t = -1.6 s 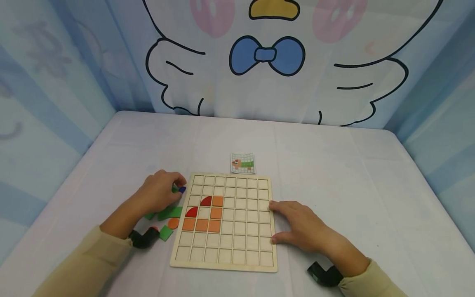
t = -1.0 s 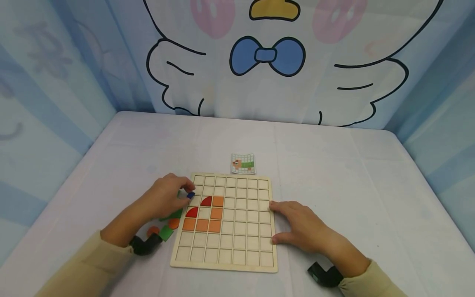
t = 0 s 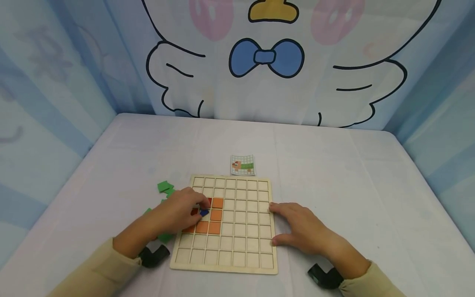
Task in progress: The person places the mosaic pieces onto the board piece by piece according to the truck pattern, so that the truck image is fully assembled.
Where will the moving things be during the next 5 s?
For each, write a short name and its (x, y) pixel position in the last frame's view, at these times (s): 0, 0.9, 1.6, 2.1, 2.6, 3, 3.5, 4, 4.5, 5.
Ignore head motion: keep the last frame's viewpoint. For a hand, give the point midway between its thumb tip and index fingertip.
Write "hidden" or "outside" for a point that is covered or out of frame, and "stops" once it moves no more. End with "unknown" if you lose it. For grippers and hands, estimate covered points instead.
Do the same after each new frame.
left hand: (207, 212) (206, 213) (206, 212) (207, 214) (208, 213) (207, 213) (200, 203) (188, 193) (177, 189) (170, 185)

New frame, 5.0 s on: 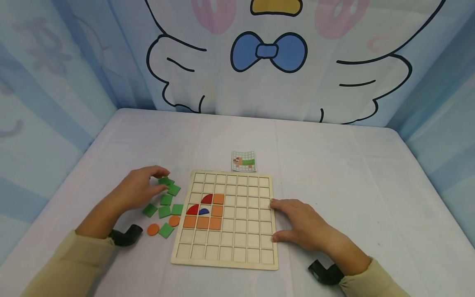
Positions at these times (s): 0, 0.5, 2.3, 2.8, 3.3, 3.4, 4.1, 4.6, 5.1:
green square mosaic piece: (164, 181) (164, 181) (194, 198) (209, 211) (219, 219) (221, 221) (229, 224) stops
left hand: (171, 181) (167, 180) (195, 198) (209, 210) (220, 218) (221, 219) (227, 223) (228, 223) (217, 207)

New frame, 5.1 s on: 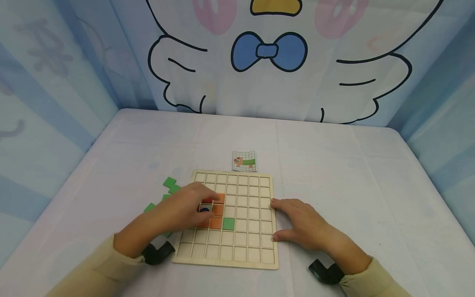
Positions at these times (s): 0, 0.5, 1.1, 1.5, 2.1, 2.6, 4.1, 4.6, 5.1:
green square mosaic piece: (170, 181) (170, 181) (170, 181) (170, 181) (169, 182) (166, 184) (190, 192) (201, 199) (210, 205)
left hand: (217, 206) (196, 196) (182, 190) (177, 188) (172, 185) (169, 184) (193, 193) (204, 200) (212, 205)

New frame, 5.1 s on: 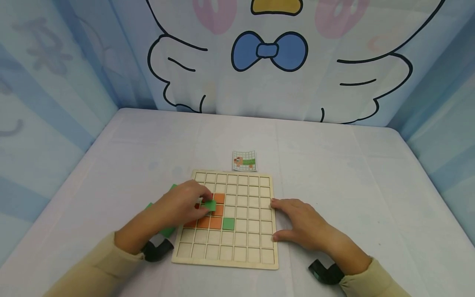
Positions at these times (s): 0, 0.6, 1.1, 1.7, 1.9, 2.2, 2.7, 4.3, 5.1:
green square mosaic piece: (210, 205) (221, 211) (228, 213) (235, 218) (238, 220) (240, 222) stops
left hand: (212, 205) (221, 210) (229, 213) (237, 218) (239, 219) (241, 221) (242, 223) (238, 220) (209, 203)

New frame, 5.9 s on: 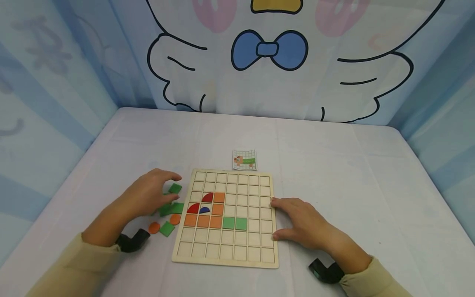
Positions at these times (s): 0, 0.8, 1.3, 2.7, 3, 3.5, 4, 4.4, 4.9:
green square mosaic piece: (175, 189) (176, 189) (176, 187) (180, 186) (186, 188) (206, 197) (221, 206) (235, 212) (243, 219)
left hand: (183, 189) (178, 187) (177, 186) (180, 187) (187, 189) (205, 197) (221, 205) (234, 211) (242, 217)

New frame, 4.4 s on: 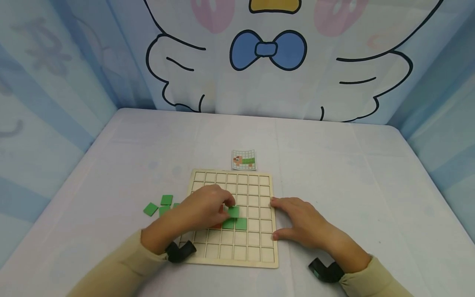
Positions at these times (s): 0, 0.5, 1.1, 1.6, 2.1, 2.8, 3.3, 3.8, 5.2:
green square mosaic piece: (234, 212) (243, 219) (250, 223) stops
left hand: (233, 211) (242, 217) (249, 220) (253, 223) (253, 222) (252, 222) (253, 223) (253, 223) (224, 204)

